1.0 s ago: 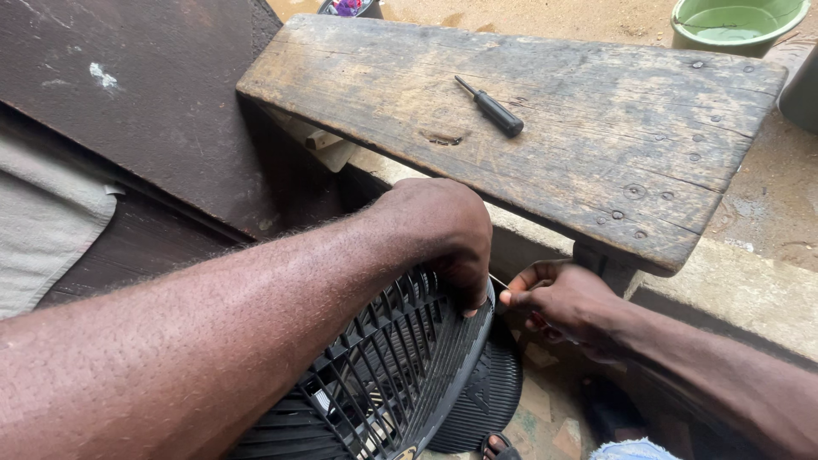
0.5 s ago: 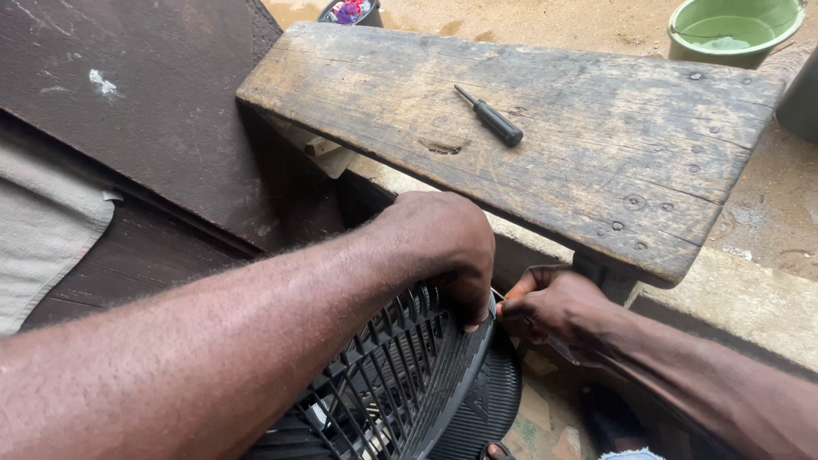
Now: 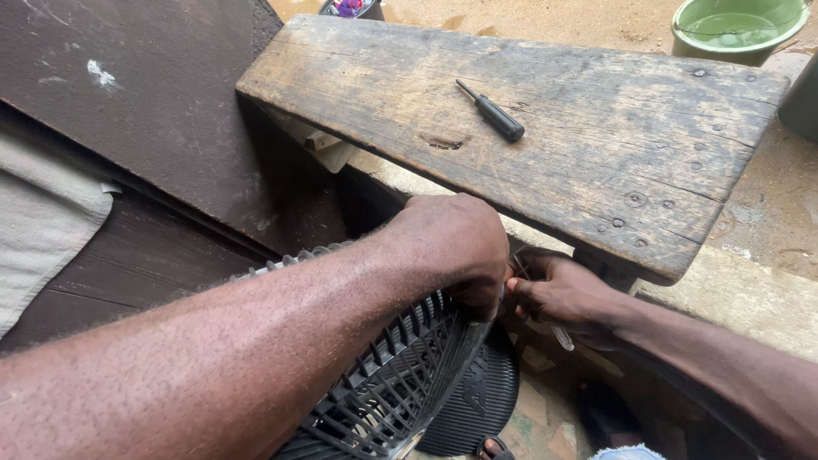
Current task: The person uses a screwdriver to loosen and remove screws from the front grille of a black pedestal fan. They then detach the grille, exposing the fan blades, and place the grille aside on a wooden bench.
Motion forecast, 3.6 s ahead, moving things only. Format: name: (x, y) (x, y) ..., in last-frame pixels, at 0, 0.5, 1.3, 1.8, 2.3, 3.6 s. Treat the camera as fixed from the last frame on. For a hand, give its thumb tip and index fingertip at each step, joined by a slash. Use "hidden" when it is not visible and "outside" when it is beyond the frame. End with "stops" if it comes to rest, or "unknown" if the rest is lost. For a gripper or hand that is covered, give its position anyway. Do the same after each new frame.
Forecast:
black round front fan grille: (377, 381) (378, 390) (398, 403) (367, 426) outside outside
left hand: (473, 317)/(461, 280) (480, 326)/(463, 278) (506, 332)/(481, 270) (558, 359)/(502, 288) outside/(514, 450) outside
right hand: (506, 283)/(506, 284) (509, 302)/(514, 295) (512, 346)/(522, 248) (559, 355)/(512, 257) outside/(595, 409) outside

